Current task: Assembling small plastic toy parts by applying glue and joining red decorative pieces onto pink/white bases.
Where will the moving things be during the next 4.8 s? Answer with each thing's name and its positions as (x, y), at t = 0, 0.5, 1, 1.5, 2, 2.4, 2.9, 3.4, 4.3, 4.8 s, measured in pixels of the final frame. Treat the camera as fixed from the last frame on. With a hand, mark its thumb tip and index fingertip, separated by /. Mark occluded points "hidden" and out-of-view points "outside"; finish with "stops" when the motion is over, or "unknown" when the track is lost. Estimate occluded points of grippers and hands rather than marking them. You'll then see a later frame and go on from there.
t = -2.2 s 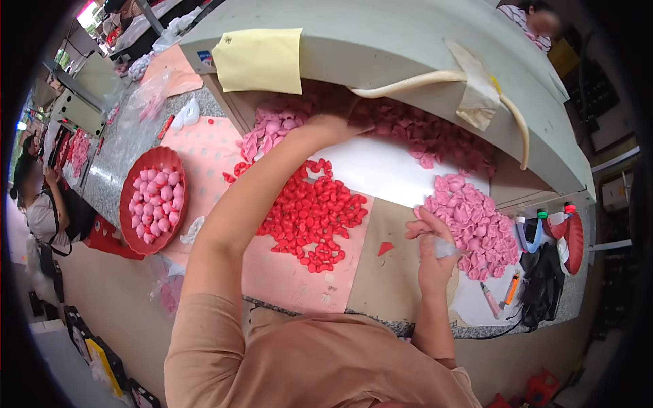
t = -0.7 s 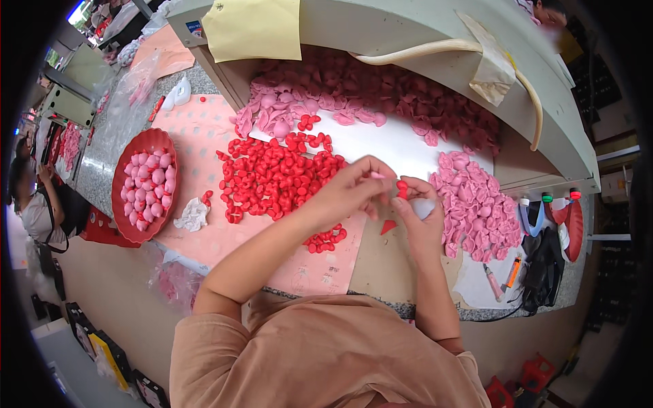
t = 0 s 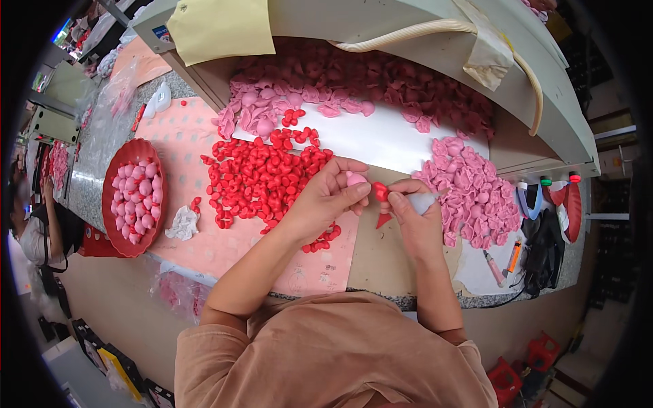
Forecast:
small translucent glue bottle: (420, 202) (394, 215) (413, 204) (404, 206) (399, 204) (400, 204) (397, 205) (393, 207) stops
red plastic toy piece: (381, 192) (374, 191) (388, 189) (376, 193) (374, 192) (377, 192) (374, 195) (373, 194) (365, 196) (375, 196)
pink plastic half shell: (356, 181) (355, 177) (347, 170) (353, 179) (365, 187) (367, 187) (365, 191) (364, 190) (358, 198) (367, 193)
left hand: (364, 183)/(369, 173) (363, 182)/(372, 168) (348, 175)/(355, 152) (350, 179)/(356, 166) (361, 189)/(361, 174) (364, 193)/(359, 185) (364, 195)/(352, 194) (363, 193)/(354, 194) (357, 187)/(358, 189) (364, 203)/(369, 165)
right hand: (390, 199)/(390, 181) (373, 201)/(379, 178) (389, 197)/(386, 179) (379, 199)/(376, 183) (374, 201)/(370, 182) (375, 197)/(371, 183) (371, 202)/(365, 191) (369, 203)/(365, 191) (366, 203)/(355, 194) (384, 196)/(369, 183)

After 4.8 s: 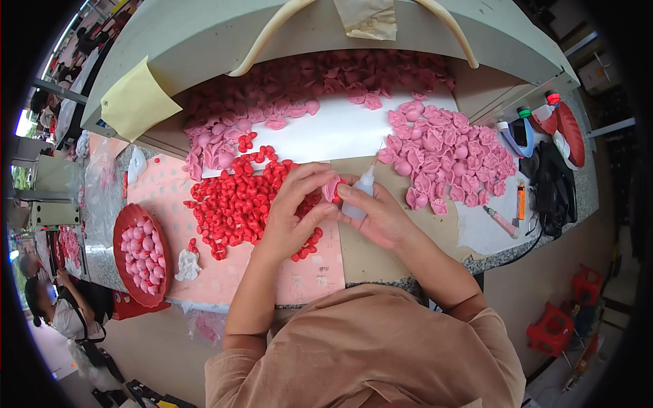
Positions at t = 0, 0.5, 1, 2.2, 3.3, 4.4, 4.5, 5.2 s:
small translucent glue bottle: (358, 197) (373, 186) (379, 179) (376, 186) (375, 191) stops
red plastic toy piece: (338, 191) (300, 196) (307, 191) (317, 193) (317, 195) (316, 192) (313, 191) (313, 186)
pink plastic half shell: (330, 190) (304, 183) (319, 187) (328, 193) (329, 194) (326, 189) (324, 186) (319, 177)
left hand: (329, 201)/(320, 164) (277, 183)/(301, 163) (293, 181)/(320, 169) (305, 183)/(329, 178) (304, 182)/(331, 178) (303, 182)/(324, 172) (303, 183)/(323, 171) (301, 183)/(312, 163)
right hand: (347, 187)/(331, 179) (356, 193)/(361, 176) (375, 184)/(380, 172) (364, 194)/(378, 178) (359, 199)/(376, 178) (356, 204)/(374, 182) stops

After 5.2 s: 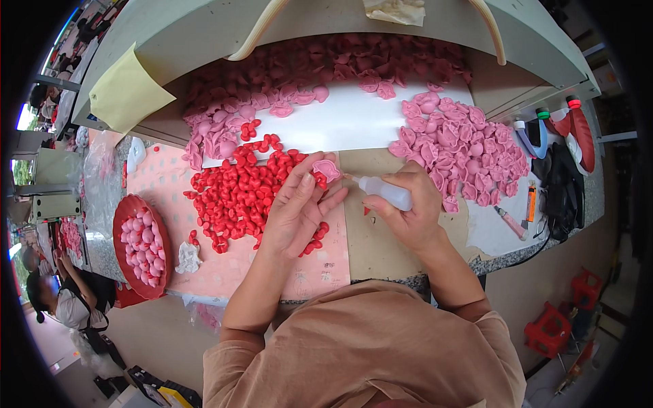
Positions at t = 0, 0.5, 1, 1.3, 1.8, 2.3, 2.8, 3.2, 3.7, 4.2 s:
small translucent glue bottle: (386, 192) (387, 193) (386, 192) (387, 190) (387, 192) (381, 198) (388, 190) (383, 192) (445, 154) (428, 205)
right hand: (362, 202)/(387, 178) (364, 201)/(388, 180) (364, 200)/(386, 180) (366, 198)/(388, 176) (365, 200)/(388, 179) (360, 206)/(380, 185) (370, 199)/(388, 181) (367, 198)/(384, 182) (432, 157)/(442, 154) (424, 207)/(430, 195)

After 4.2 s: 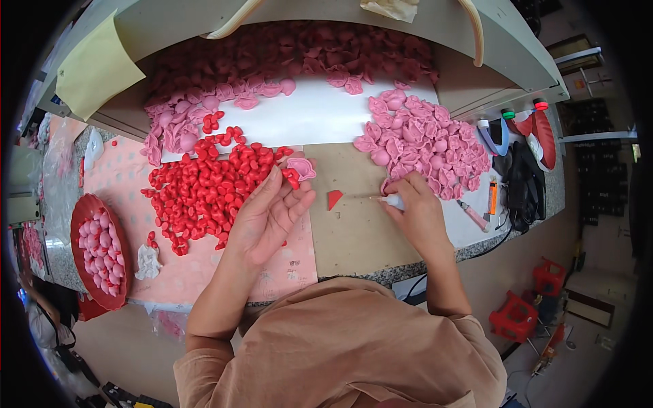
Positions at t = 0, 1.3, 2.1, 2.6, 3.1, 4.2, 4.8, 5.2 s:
small translucent glue bottle: (394, 201) (369, 194) (360, 191) (360, 195) (362, 203) (358, 188) stops
red plastic toy piece: (291, 177) (294, 179) (310, 188) (311, 191) (314, 194) (324, 186) (318, 190) (320, 194)
pink plastic half shell: (301, 168) (307, 176) (314, 179) (316, 181) (320, 185) (329, 196) (322, 185) (317, 182)
pink plastic half shell: (387, 187) (352, 182) (323, 183) (324, 187) (326, 192) (333, 187) (329, 182) (323, 180)
left hand: (273, 170)/(294, 159) (279, 173)/(302, 169) (293, 182)/(311, 169) (297, 182)/(315, 171) (302, 186)/(318, 176) (318, 207)/(322, 177) (319, 202)/(321, 179) (319, 202)/(321, 186)
right hand: (390, 203)/(396, 191) (354, 197)/(355, 176) (328, 198)/(323, 172) (327, 203)/(323, 176) (329, 207)/(325, 182) (338, 192)/(326, 176) (334, 191)/(325, 169) (332, 189)/(322, 171)

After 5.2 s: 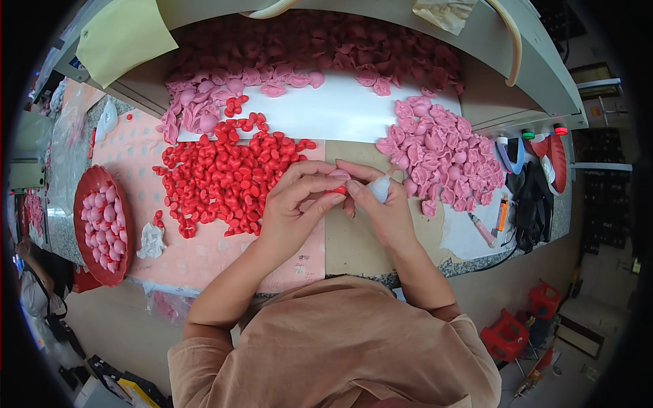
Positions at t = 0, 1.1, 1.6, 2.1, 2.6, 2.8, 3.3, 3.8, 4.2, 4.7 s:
small translucent glue bottle: (379, 189) (382, 190) (399, 182) (374, 193) (385, 191) (379, 185) (377, 197) (369, 200) (366, 205) (356, 195)
red plastic toy piece: (338, 190) (302, 164) (317, 173) (324, 178) (332, 184) (335, 183) (337, 184) hidden hidden hidden
pink plastic half shell: (336, 177) (316, 164) (329, 172) (331, 172) (339, 177) (343, 180) (345, 187) (337, 189) (331, 200) (314, 186)
pink plastic half shell: (342, 175) (360, 175) (368, 168) (339, 176) (346, 181) (349, 181) (351, 188) (342, 187) (337, 197) (319, 184)
left hand: (336, 198)/(341, 181) (288, 158)/(309, 144) (304, 168)/(320, 153) (310, 170)/(325, 159) (318, 177)/(330, 168) (323, 181)/(331, 174) (332, 192)/(338, 182) (331, 198)/(337, 179) (313, 200)/(321, 185) (292, 188)/(302, 170)
right hand: (350, 186)/(341, 167) (371, 189)/(363, 169) (366, 186)/(367, 159) (340, 196)/(339, 165) (348, 193)/(349, 170) (348, 192)/(348, 171) (345, 201)/(351, 179) (334, 202)/(348, 172) (328, 214)/(332, 179) (319, 203)/(321, 172)

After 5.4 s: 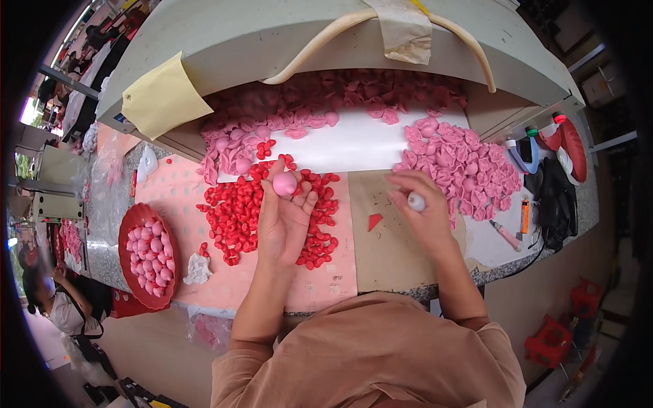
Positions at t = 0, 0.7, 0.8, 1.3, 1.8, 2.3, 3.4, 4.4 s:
small translucent glue bottle: (416, 201) (255, 268) (226, 274) (220, 269) (299, 270) (372, 236) (370, 215) (376, 212)
red plastic toy piece: (289, 195) hidden hidden hidden (216, 252) hidden hidden hidden
pink plastic half shell: (283, 185) (174, 280) (167, 294) (187, 283) (205, 246) (307, 229) hidden (333, 220)
pink plastic half shell: (286, 183) (175, 277) (167, 292) (187, 280) (206, 242) (309, 226) hidden (336, 219)
crumpled white tissue: (197, 269) (197, 269) (197, 269) (169, 261) (258, 247) (317, 210) (339, 191) (345, 198)
left hand: (267, 183)/(284, 160) (168, 287)/(168, 264) (163, 304)/(158, 283) (183, 291)/(176, 274) (201, 256)/(208, 236) (310, 241)/(293, 217) (335, 223)/(322, 217) (338, 230)/(325, 216)
right hand: (393, 198)/(391, 180) (250, 267)/(231, 263) (223, 267)/(205, 267) (208, 269)/(181, 261) (295, 256)/(270, 247) (337, 235)/(331, 223) (349, 211)/(354, 201) (352, 215)/(350, 212)

